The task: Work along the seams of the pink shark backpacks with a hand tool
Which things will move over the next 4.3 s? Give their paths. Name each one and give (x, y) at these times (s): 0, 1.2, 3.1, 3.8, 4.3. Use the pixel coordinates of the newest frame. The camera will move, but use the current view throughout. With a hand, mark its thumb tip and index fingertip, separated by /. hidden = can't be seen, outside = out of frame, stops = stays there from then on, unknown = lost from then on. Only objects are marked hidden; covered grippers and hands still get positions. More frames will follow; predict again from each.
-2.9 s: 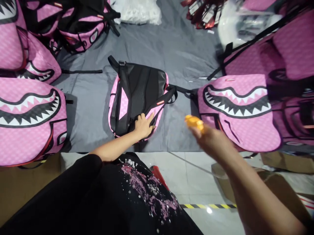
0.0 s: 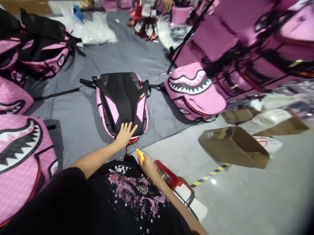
pink shark backpack: (123, 106) (134, 105) (131, 112) (125, 109) (133, 107)
yellow air blow gun with hose: (140, 155) hidden (147, 112) (156, 135) (146, 130)
left hand: (131, 139)/(138, 127) (124, 133)/(125, 119) (115, 99)/(115, 107) (126, 99)/(122, 110) (137, 96)/(129, 106)

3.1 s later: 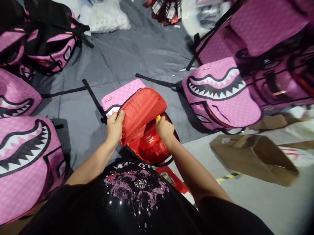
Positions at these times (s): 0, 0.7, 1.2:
pink shark backpack: (140, 121) (134, 125) (144, 124)
yellow air blow gun with hose: (158, 119) (166, 148) (155, 141)
left hand: (123, 110)/(122, 118) (136, 115)/(131, 124) (150, 113)/(139, 120)
right hand: (156, 122)/(161, 122) (164, 145)/(164, 153) (159, 139)/(150, 145)

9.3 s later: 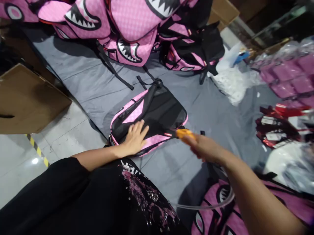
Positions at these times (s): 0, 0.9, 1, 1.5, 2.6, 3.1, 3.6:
pink shark backpack: (149, 121) (154, 127) (154, 125) (153, 124) (157, 121) stops
yellow air blow gun with hose: (185, 134) (189, 161) (204, 156) (147, 179) (146, 169) (128, 188) hidden
left hand: (146, 141)/(148, 127) (148, 145)/(151, 137) (150, 148)/(154, 138) (127, 118)/(126, 121) (125, 114)/(136, 126) (128, 114)/(137, 126) (129, 147)/(142, 141)
right hand: (186, 133)/(188, 141) (196, 160)/(193, 165) (193, 160)/(190, 162) (146, 182)/(148, 184) (142, 170)/(145, 172) (126, 187)/(127, 185) unknown

